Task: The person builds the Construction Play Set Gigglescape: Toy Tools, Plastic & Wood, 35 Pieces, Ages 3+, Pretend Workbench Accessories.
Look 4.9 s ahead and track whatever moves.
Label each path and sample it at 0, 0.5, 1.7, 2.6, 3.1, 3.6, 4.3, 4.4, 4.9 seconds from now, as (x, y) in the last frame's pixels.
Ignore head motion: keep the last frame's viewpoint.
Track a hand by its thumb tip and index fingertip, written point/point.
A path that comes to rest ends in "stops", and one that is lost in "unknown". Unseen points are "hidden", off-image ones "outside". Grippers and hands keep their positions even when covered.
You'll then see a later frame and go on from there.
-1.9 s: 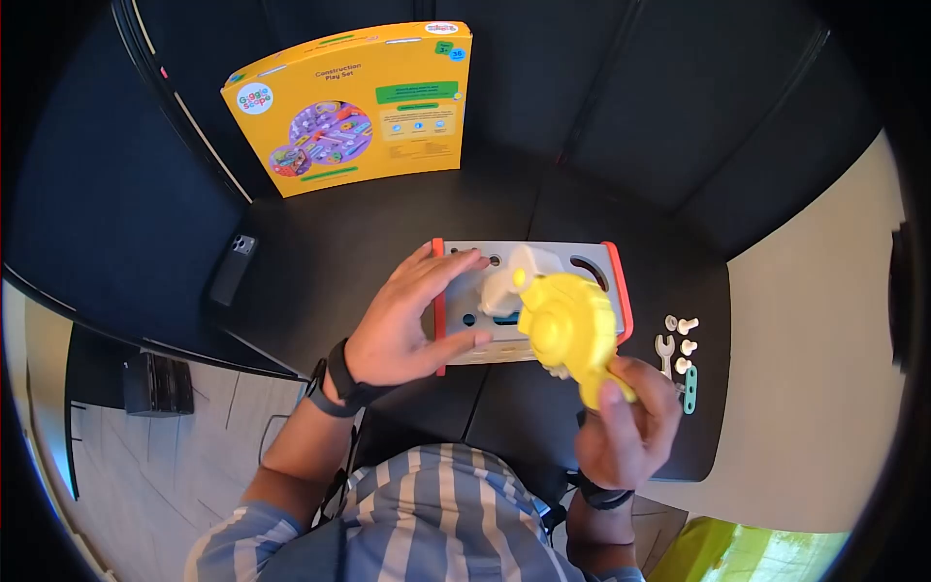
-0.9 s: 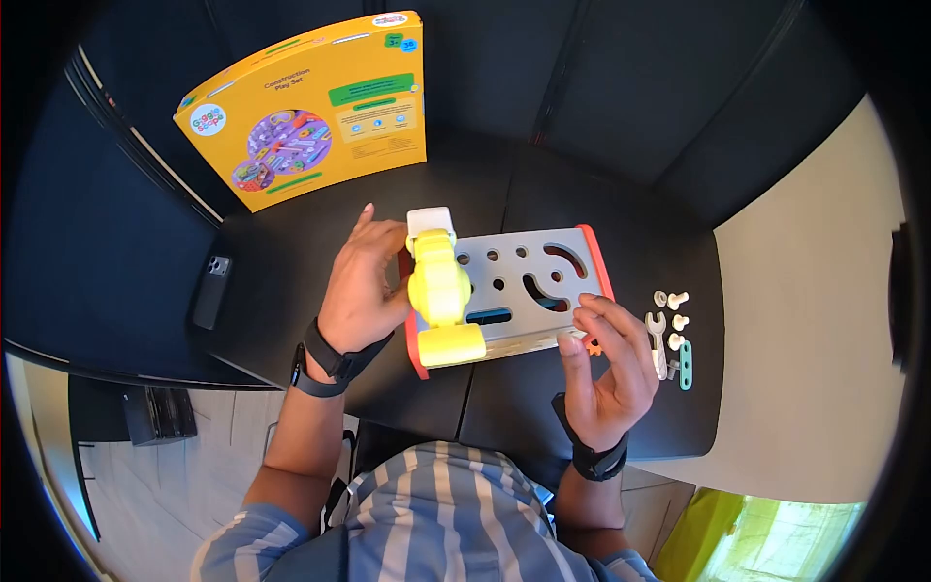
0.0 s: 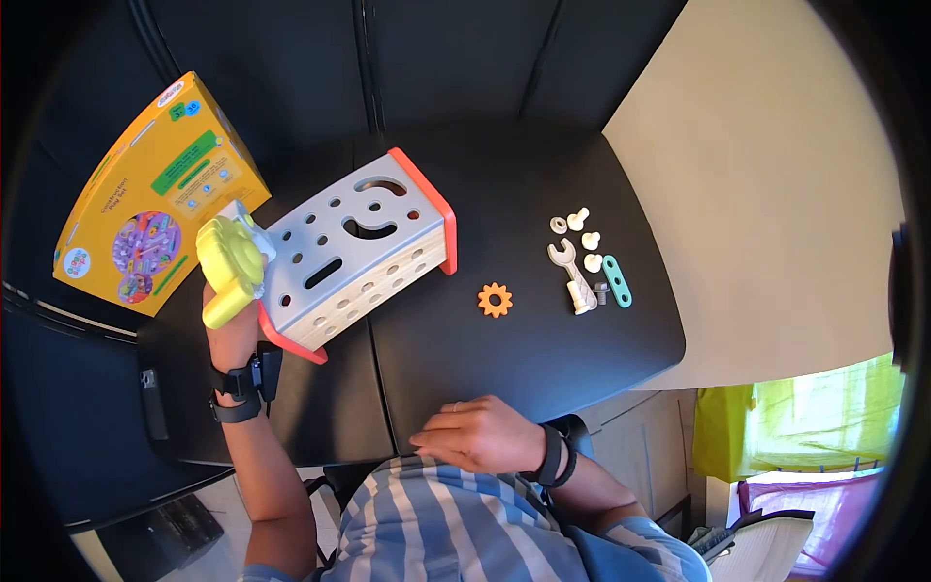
wooden toy workbench with grey top and red ends: (354, 255) (352, 255) (365, 249) (365, 249) (369, 246) (372, 246) (334, 297) (328, 291) (339, 260)
yellow toy circular saw: (231, 259) (221, 267) (231, 261) (231, 261) (231, 261) (246, 250) (215, 211) (220, 203) (239, 189)
long white toy bolt: (577, 218) (577, 218) (385, 380) (235, 301) (258, 282) hidden hidden hidden hidden
left hand: (260, 260)/(248, 243) (246, 272)/(238, 254) (286, 387)/(283, 358) (220, 315)/(214, 300) (249, 292)/(244, 272) (343, 351)/(260, 272) (284, 395)/(266, 333) (276, 387)/(266, 330) (283, 360)/(282, 320)
right hand: (426, 443)/(420, 430) (609, 275)/(620, 261) (397, 393)/(388, 367) (440, 248)/(442, 228) (431, 240)/(451, 195) (430, 252)/(454, 198) (450, 285)/(454, 223) (448, 281)/(453, 223) (443, 213)/(433, 188)

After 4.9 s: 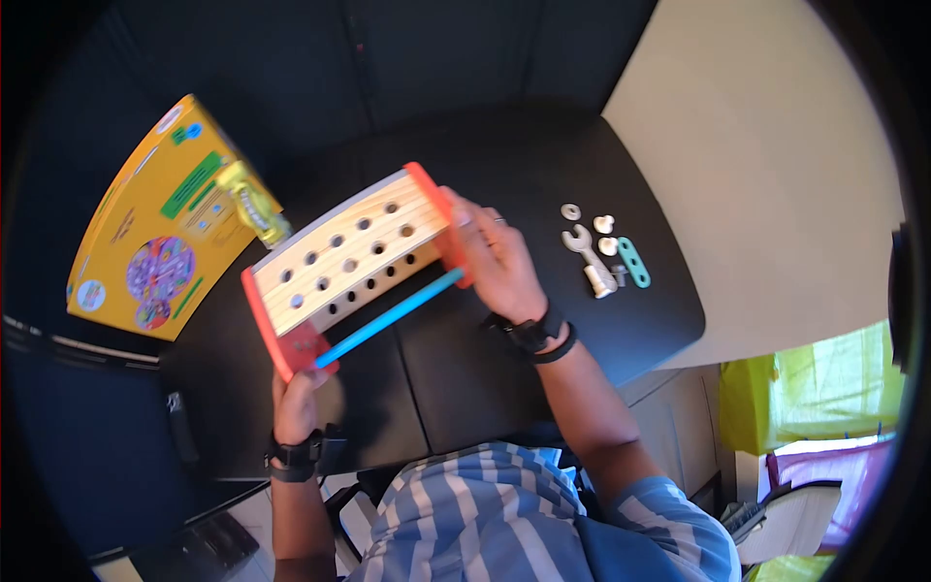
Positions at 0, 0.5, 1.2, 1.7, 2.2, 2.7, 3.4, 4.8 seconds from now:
wooden toy workbench with grey top and red ends: (356, 266) (373, 291) (380, 299) (395, 292) (404, 287) (410, 284) stops
yellow toy circular saw: (255, 204) (280, 238) (279, 238) (268, 244) (269, 247) (269, 243) (273, 240) (274, 236)
grey toy nut: (570, 211) (570, 211) (570, 211) (561, 206) (404, 364) hidden hidden hidden
left hand: (311, 370)/(306, 331) (349, 372)/(340, 354) (369, 369)/(357, 361) (372, 371)/(359, 373) (370, 388)/(360, 382) (369, 387)/(359, 375) (368, 387)/(361, 375) (364, 383)/(356, 359)
right hand: (458, 209)/(446, 186) (471, 236)/(460, 216) (598, 261)/(604, 244) (563, 201)/(567, 197) (404, 364)/(398, 355) (344, 320)/(343, 314) (344, 318)/(337, 308) (338, 322)/(335, 314)

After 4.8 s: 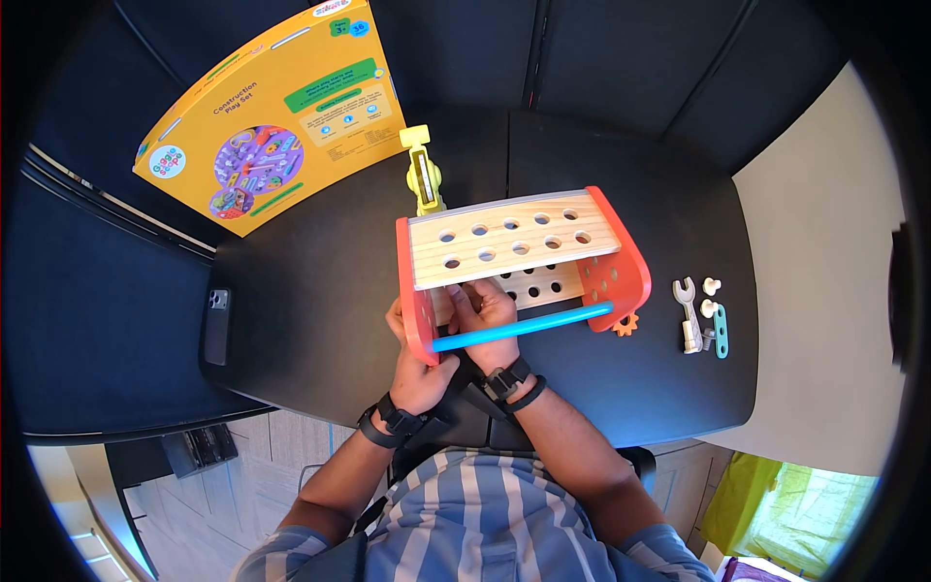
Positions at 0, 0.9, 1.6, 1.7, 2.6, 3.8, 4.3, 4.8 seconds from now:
wooden toy workbench with grey top and red ends: (518, 271) (518, 270) (519, 271) (518, 271) (520, 270) (516, 240) (505, 249) (513, 250)
yellow toy circular saw: (422, 173) (422, 173) (424, 172) (423, 172) (426, 171) (363, 162) (403, 230) (410, 237)
left hand: (447, 354)/(449, 327) (444, 353)/(444, 336) (446, 353)/(445, 340) (446, 353)/(443, 340) (450, 353)/(451, 340) (427, 330)/(403, 260) (431, 343)/(414, 287) (386, 338)/(337, 259)
right hand: (449, 285)/(447, 276) (461, 292)/(449, 278) (468, 284)/(460, 277) (469, 290)/(467, 268) (466, 312)/(469, 287) (634, 301)/(641, 255) (597, 306)/(606, 258) (734, 319)/(741, 308)

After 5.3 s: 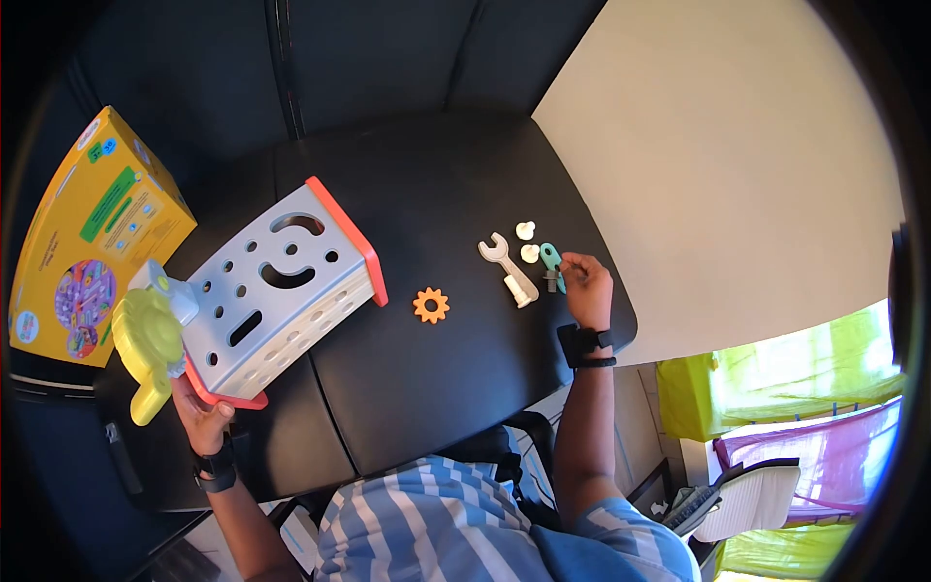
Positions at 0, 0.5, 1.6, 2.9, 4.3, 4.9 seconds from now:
grey toy bolt: (551, 281) (551, 281) (544, 277) (324, 352) (325, 322) (321, 350)
left hand: (222, 404)/(181, 340) (231, 400)/(190, 344) (226, 409)/(186, 351) (229, 387)/(201, 343) (231, 386)/(204, 344) (231, 386)/(210, 346)
right hand: (562, 262)/(565, 254) (549, 260)/(563, 248) (538, 273)/(550, 264) (333, 369)/(312, 350) (322, 335)/(335, 319) (319, 371)/(332, 357)

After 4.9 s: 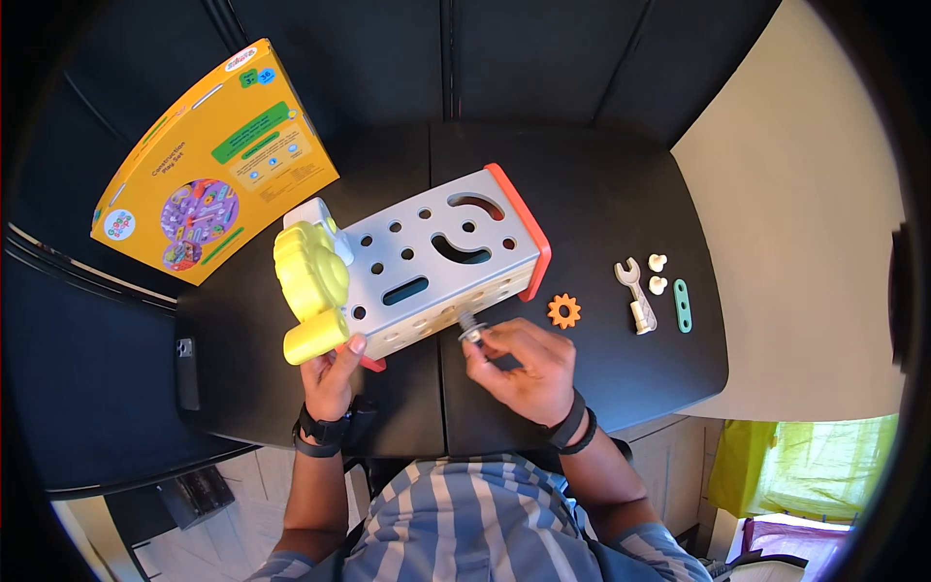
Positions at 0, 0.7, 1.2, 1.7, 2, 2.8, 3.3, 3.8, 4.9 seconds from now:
grey toy bolt: (470, 327) (479, 300) stops
long white toy bolt: (640, 317) (640, 317) (639, 315) (607, 310) (578, 307) (588, 285) (574, 311) (484, 367) (420, 345)
orange toy gear: (563, 311) (563, 311) (563, 311) (563, 311) (563, 311) (577, 291) (565, 307) (479, 383) (419, 322)
left hand: (357, 338)/(341, 295) (344, 335)/(326, 295) (341, 336)/(322, 296) (345, 337)/(326, 294) (352, 338)/(330, 293) (354, 338)/(335, 295) (355, 335)/(348, 307) (360, 336)/(349, 305) (357, 345)/(323, 279)
right hand: (465, 346)/(483, 336) (570, 300)/(579, 295) (627, 326)/(648, 306) (612, 322)/(615, 302) (576, 306)/(579, 291) (576, 289)/(582, 280) (560, 326)/(567, 305) (487, 397)/(481, 367) (414, 356)/(402, 290)

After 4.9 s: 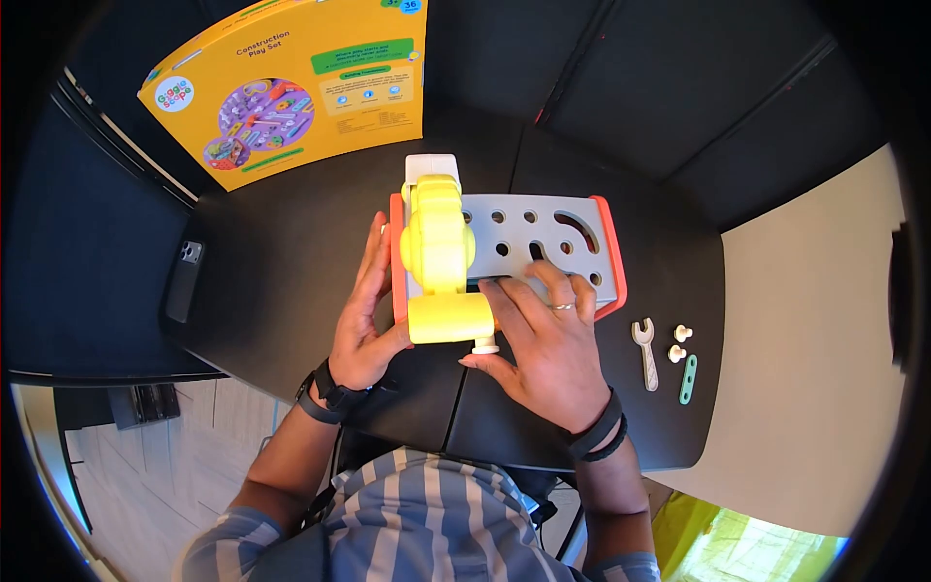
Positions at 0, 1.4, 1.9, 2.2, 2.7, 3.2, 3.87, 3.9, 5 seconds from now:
short white toy bolt: (682, 333) (680, 332) (650, 364) (532, 412) (491, 358) (487, 347) (466, 351) (463, 352) (463, 383)
short white toy bolt: (676, 354) (683, 346) (640, 386) (542, 432) (632, 337) (631, 277) (614, 286) stops
left hand: (416, 323)/(392, 239) (398, 310)/(377, 250) (438, 412)/(432, 364) (530, 433)/(542, 386) (485, 374)/(491, 334) (479, 363)/(484, 321) (454, 370)/(472, 329) (451, 372)/(470, 331) (447, 409)/(464, 365)
right hand: (474, 354)/(490, 285) (669, 331)/(684, 319) (660, 373)/(655, 350) (543, 424)/(545, 394) (629, 343)/(639, 313) (631, 292)/(632, 257) (626, 296)/(618, 282) (627, 297)/(618, 286) (631, 258)/(630, 228)

